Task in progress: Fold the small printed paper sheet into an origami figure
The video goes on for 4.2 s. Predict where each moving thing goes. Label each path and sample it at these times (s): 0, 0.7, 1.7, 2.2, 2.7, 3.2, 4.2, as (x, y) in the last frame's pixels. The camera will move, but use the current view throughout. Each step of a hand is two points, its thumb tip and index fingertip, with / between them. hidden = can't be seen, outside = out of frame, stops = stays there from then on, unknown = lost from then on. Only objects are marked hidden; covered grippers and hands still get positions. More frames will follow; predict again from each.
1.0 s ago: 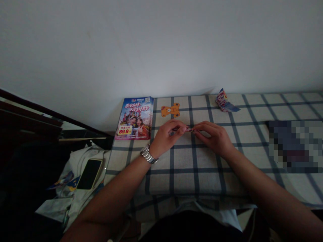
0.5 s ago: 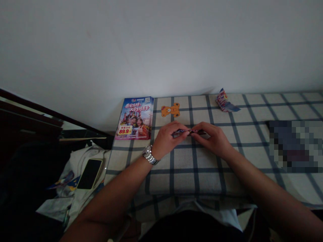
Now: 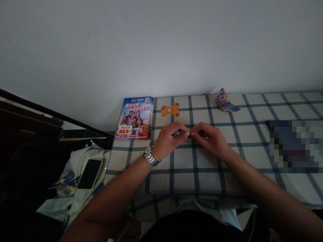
folded printed paper sheet: (190, 133) (188, 132) (191, 130) (190, 133) (189, 132) (186, 125) (190, 123)
left hand: (190, 134)/(188, 135) (188, 130)/(187, 131) (187, 130)/(188, 127) (188, 132)/(189, 131) (187, 131)/(188, 129) (185, 127)/(185, 118) (191, 132)/(190, 124)
right hand: (192, 135)/(192, 135) (195, 133)/(194, 133) (199, 128)/(195, 128) (195, 132)/(194, 133) (195, 132)/(191, 131) (194, 131)/(194, 128) (194, 130)/(191, 127)

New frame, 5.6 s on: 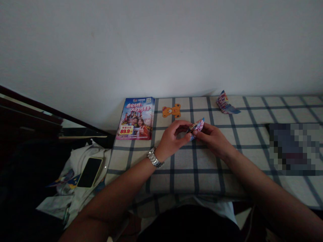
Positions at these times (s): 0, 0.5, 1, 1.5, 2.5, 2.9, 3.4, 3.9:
folded printed paper sheet: (197, 128) (196, 131) (195, 130) (194, 127) (189, 122) stops
left hand: (194, 136)/(192, 126) (193, 135)/(191, 127) (191, 135)/(190, 126) (191, 133)/(188, 124) (191, 133)/(186, 129) stops

